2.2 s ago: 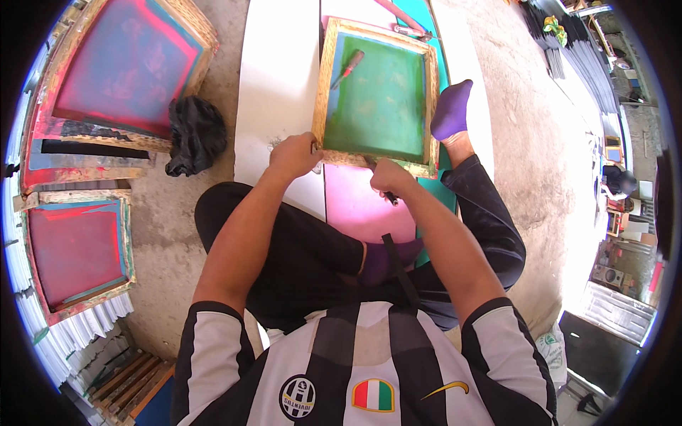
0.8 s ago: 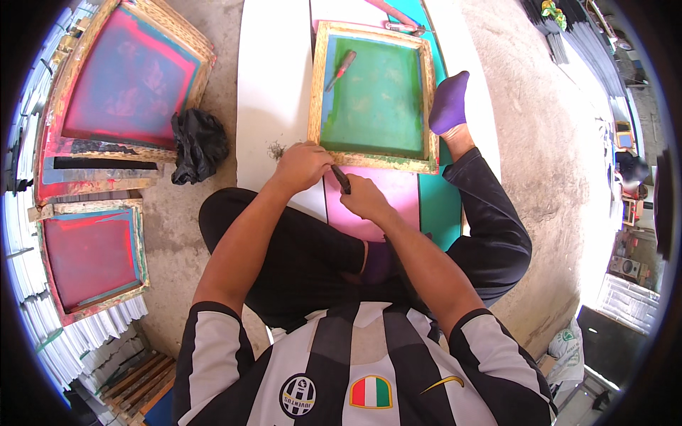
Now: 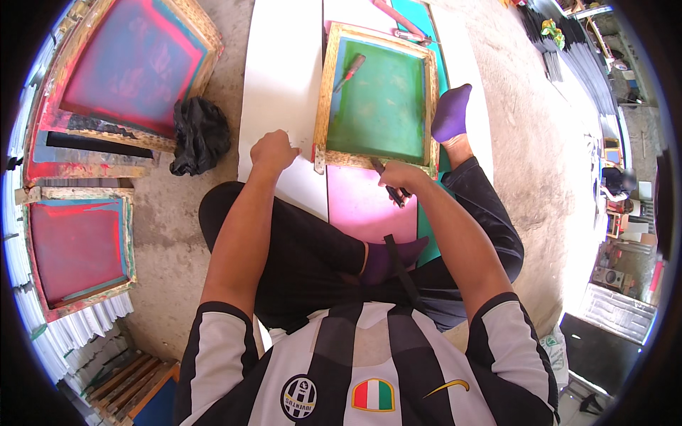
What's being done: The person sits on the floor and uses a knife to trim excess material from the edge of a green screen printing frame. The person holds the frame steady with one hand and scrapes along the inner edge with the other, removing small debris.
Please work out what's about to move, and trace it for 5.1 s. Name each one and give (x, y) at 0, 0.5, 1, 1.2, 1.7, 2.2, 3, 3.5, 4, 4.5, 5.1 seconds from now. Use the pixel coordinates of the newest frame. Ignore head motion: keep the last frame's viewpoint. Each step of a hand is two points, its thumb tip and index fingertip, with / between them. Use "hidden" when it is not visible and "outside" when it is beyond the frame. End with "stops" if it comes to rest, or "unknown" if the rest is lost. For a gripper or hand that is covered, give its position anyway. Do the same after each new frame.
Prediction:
black metal pliers: (389, 183) (395, 181) (373, 179) (369, 177) (379, 189) (389, 184) (401, 174) (384, 178) (376, 181) (326, 186) (311, 187)
left hand: (296, 152)/(282, 150) (303, 150)/(291, 150) (313, 149)/(298, 153) (311, 147)/(295, 151) (322, 149)/(309, 152) (333, 148)/(322, 150) (343, 148)/(332, 151) (342, 153)/(331, 153) (334, 156)/(326, 158) (312, 169)/(313, 165) (275, 159)/(269, 156)
right hand: (379, 181)/(388, 190) (383, 177)/(387, 180) (370, 182)/(372, 182) (364, 185)/(372, 177) (369, 188)/(370, 192) (381, 184)/(389, 191) (391, 177)/(395, 177) (387, 190)/(386, 175) (373, 191)/(378, 180) (327, 198)/(330, 193) (305, 196)/(311, 199)

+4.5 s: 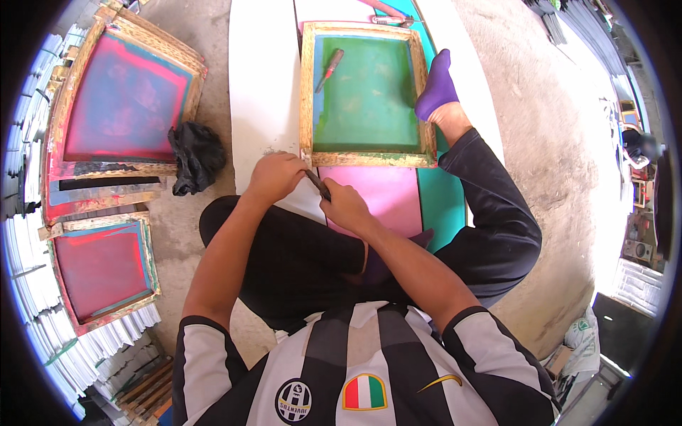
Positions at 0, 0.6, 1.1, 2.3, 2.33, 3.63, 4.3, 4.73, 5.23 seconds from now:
black metal pliers: (321, 187) (308, 190) (370, 185) (368, 185) (365, 184) (356, 173) (353, 173) (352, 174) (360, 183)
left hand: (303, 173)/(303, 169) (270, 168)/(265, 164) (349, 179)/(344, 146) (348, 182)/(345, 156) (347, 181)/(342, 156) (338, 162)/(330, 148) (330, 160)/(324, 149) stops
right hand: (323, 199)/(326, 194) (302, 199)/(310, 201) (363, 185)/(362, 180) (361, 187)/(364, 188) (359, 187)/(362, 189) (352, 182)/(354, 193) (346, 183)/(347, 189) (345, 182)/(349, 186) (348, 183)/(350, 194)

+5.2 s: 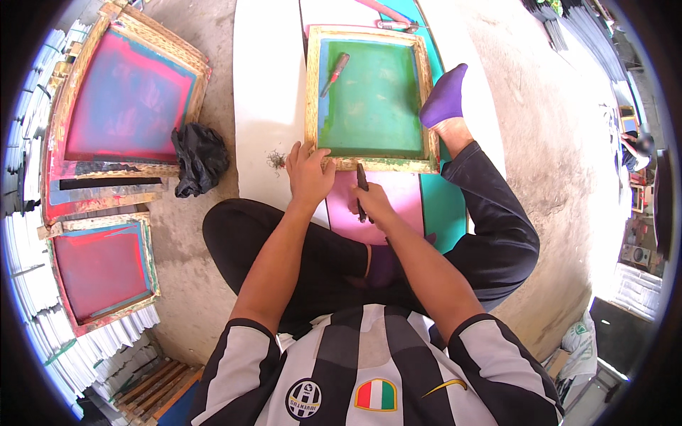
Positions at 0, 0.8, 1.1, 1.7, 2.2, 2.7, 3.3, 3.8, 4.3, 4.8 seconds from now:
black metal pliers: (362, 187) (376, 180) (368, 176) (363, 179) (332, 190) (337, 190) (356, 192) (357, 191) (359, 188) (360, 179)
left hand: (330, 163)/(326, 151) (336, 158)/(330, 148) (338, 158)/(333, 148) (332, 157)/(327, 149) (322, 168)/(318, 173) (284, 156)/(274, 161) (298, 150)/(285, 157) (303, 149)/(291, 156) (307, 148)/(297, 154) (311, 149)/(302, 156)
right hand: (351, 187)/(353, 199) (364, 180)/(372, 186) (353, 176)/(369, 192) (359, 187)/(362, 191) (328, 201)/(334, 202) (328, 195)/(331, 199) (347, 193)/(348, 201) (349, 190)/(351, 198) (352, 188)/(353, 196) (353, 193)/(358, 192)

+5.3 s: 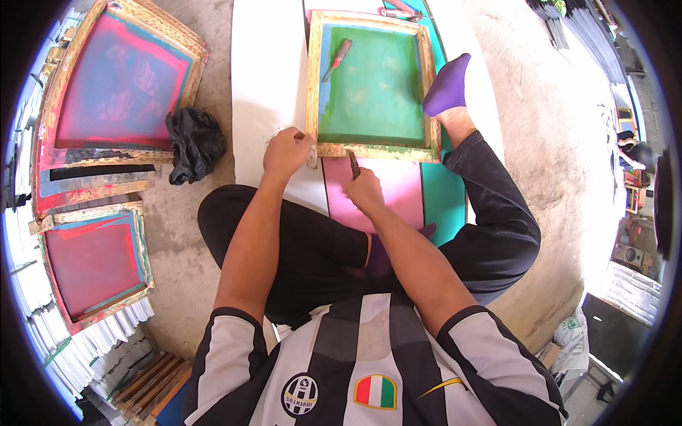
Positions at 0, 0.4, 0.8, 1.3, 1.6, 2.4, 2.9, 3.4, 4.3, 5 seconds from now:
black metal pliers: (356, 170) (354, 172) (355, 179) (339, 184) (336, 184) (368, 173) (373, 169) (362, 168) (337, 178) (336, 176)
left hand: (312, 136)/(300, 142) (308, 138)/(296, 143) (310, 138)/(302, 139) (325, 162)/(323, 158) (317, 157)/(314, 157) (304, 148)/(289, 151) (310, 142)/(298, 151) (315, 138)/(300, 150) (322, 161)/(319, 153) (287, 151)/(279, 150)
right hand: (349, 184)/(352, 180) (348, 184)/(349, 186) (344, 188)/(346, 184) (331, 200)/(333, 195) (326, 189)/(324, 188) (356, 172)/(362, 179) (365, 174)/(368, 175) (359, 177)/(364, 180) (333, 191)/(334, 193) (327, 181)/(329, 184)

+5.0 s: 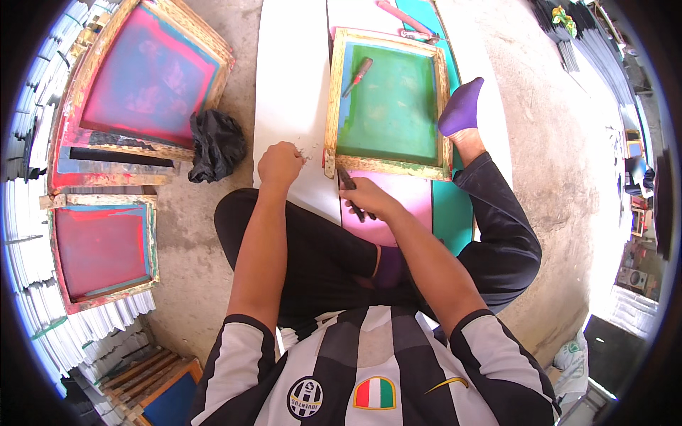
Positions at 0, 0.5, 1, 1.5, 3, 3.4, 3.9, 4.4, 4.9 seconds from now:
black metal pliers: (350, 189) (375, 188) (380, 186) (369, 182) (376, 188) (378, 185) (383, 183) (384, 181) (374, 182)
left hand: (304, 161)/(297, 160) (315, 163)/(300, 163) (322, 158)/(306, 161) (329, 155)/(312, 163) (305, 159)/(293, 161) (314, 155)/(300, 157) (320, 151)/(306, 155) (326, 150)/(312, 156) (333, 150)/(316, 159)
right hand: (341, 193)/(343, 196) (365, 190)/(370, 195) (374, 190)/(377, 190) (372, 192)/(370, 186) (367, 187)/(370, 194) (368, 181)/(370, 186) (379, 183)/(382, 191) (380, 182)/(381, 188) (371, 186)/(372, 193)

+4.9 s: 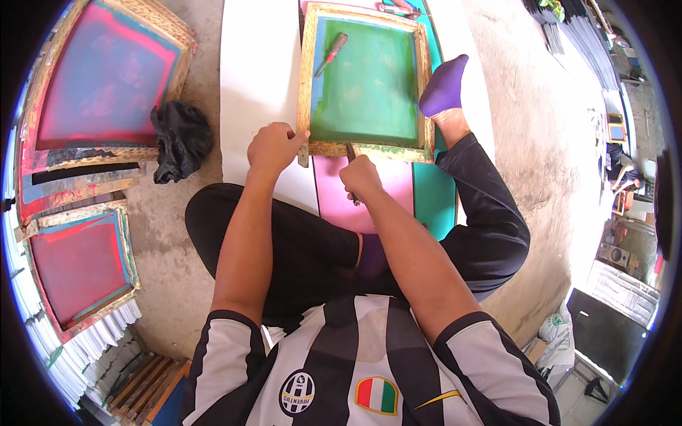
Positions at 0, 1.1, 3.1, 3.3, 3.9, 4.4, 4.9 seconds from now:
black metal pliers: (353, 165) (339, 171) (370, 183) (372, 184) (382, 181) (390, 173) (402, 171)
left hand: (307, 134)/(289, 145) (322, 154)/(322, 149) (350, 165)/(358, 150) (353, 167)/(359, 148) (352, 172)/(361, 153) (389, 190)/(383, 181) (388, 159)/(396, 171)
right hand: (349, 170)/(350, 177) (335, 180)/(336, 185) (363, 177)/(360, 186) (363, 179)/(361, 186) (372, 178)/(373, 181) (392, 181)/(397, 183) (402, 174)/(408, 180)

